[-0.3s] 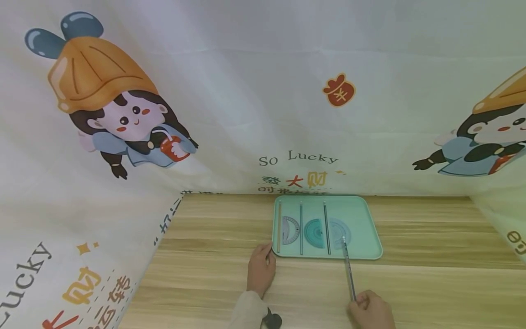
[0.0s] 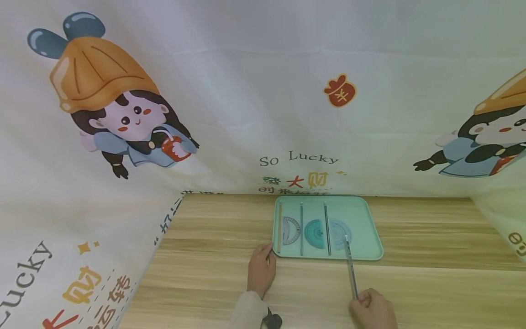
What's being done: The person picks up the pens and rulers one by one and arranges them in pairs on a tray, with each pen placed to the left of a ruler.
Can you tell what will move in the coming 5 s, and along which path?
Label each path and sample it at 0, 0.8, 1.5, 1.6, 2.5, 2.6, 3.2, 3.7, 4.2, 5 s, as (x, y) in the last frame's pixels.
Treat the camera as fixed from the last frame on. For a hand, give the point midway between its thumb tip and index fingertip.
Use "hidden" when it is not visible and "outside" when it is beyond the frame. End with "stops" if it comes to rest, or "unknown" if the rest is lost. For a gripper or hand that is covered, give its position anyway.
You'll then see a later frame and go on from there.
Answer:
dark blue pencil: (351, 269) (352, 261) (355, 255) (354, 255) (358, 246) (358, 246) (358, 237) (357, 235) (356, 233) (356, 230)
right hand: (343, 292) (345, 284) (346, 278) (347, 277) (349, 268) (350, 267) (351, 257) (350, 253) (349, 248) (349, 244)

